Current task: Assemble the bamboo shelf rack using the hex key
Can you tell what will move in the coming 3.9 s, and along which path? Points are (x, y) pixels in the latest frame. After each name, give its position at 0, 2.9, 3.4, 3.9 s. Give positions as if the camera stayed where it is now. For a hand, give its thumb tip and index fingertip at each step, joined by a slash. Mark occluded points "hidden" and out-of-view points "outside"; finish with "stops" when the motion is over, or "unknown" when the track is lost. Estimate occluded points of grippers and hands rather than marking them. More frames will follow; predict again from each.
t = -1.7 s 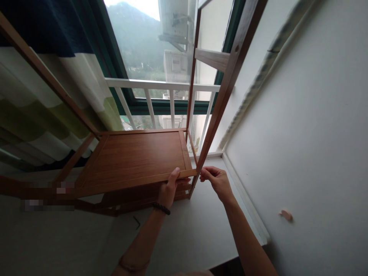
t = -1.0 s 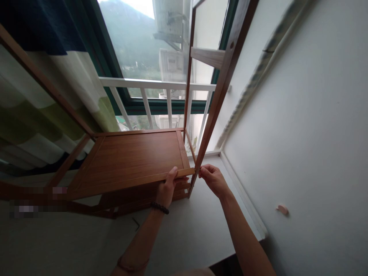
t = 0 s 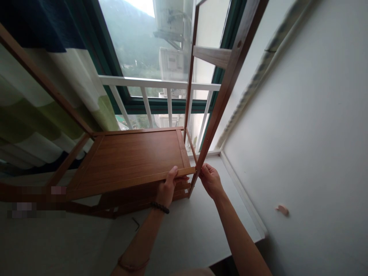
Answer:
bamboo shelf panel: (135, 159) hidden (138, 165) hidden
right hand: (202, 166)/(199, 169) (199, 169)/(194, 153) stops

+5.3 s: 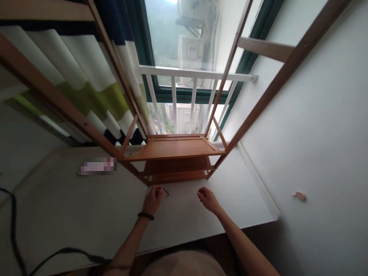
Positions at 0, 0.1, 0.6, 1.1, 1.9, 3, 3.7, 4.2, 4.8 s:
L-shaped hex key: (166, 192) (166, 192) hidden hidden (204, 184) (230, 152) (232, 146) (221, 132) hidden
left hand: (162, 189)/(161, 190) (153, 192)/(152, 190) (133, 195)/(130, 187) (134, 195)/(130, 188) (190, 173)/(192, 168) (201, 147)/(201, 149) (202, 149)/(202, 151) stops
right hand: (198, 193)/(198, 194) (187, 195)/(186, 193) (163, 198)/(160, 192) (175, 190)/(173, 191) (203, 190)/(203, 183) (234, 148)/(228, 153) (237, 149)/(232, 146) (220, 135)/(217, 134) (209, 132)/(204, 126)

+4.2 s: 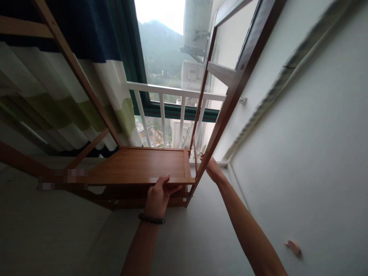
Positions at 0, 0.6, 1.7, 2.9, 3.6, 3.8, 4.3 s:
bamboo shelf panel: (147, 166) (144, 165) (143, 164) (142, 158) stops
L-shaped hex key: (202, 155) hidden hidden (204, 178) (202, 182) stops
right hand: (200, 158)/(198, 156) (191, 153)/(187, 145) (189, 148)/(189, 150) (208, 174)/(204, 182) (206, 184)/(200, 182) stops

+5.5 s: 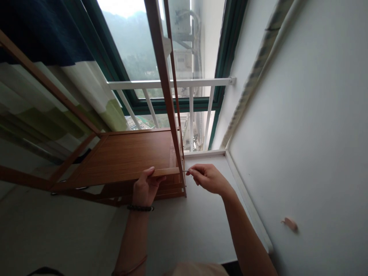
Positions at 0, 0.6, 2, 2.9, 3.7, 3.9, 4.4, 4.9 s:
right hand: (191, 171)/(187, 177) (193, 167)/(192, 171) (198, 164)/(193, 163) (195, 168)/(201, 176) (197, 164)/(197, 174) (199, 163)/(197, 162) (195, 168)/(190, 167) (197, 172)/(189, 167)

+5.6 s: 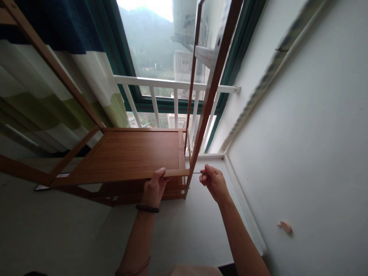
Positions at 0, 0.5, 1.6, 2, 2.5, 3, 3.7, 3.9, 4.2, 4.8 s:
left hand: (166, 168)/(164, 167) (171, 171)/(177, 168) (179, 169)/(189, 168) stops
right hand: (208, 165)/(202, 172) (207, 166)/(202, 164) (212, 175)/(205, 168) (210, 177)/(204, 169) (208, 166)/(204, 168) (208, 170)/(205, 169) (207, 165)/(203, 171) (207, 165)/(203, 165) (208, 172)/(204, 186) (211, 173)/(204, 172)

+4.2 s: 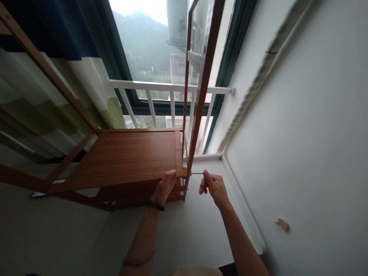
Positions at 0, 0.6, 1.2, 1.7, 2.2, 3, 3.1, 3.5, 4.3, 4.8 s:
right hand: (204, 172)/(201, 186) (207, 173)/(201, 172) (205, 166)/(202, 168) (205, 170)/(199, 168) (202, 164)/(200, 169) (202, 168)/(204, 178) (203, 170)/(201, 174) (207, 171)/(204, 175) (202, 167)/(206, 183) (206, 172)/(203, 175)

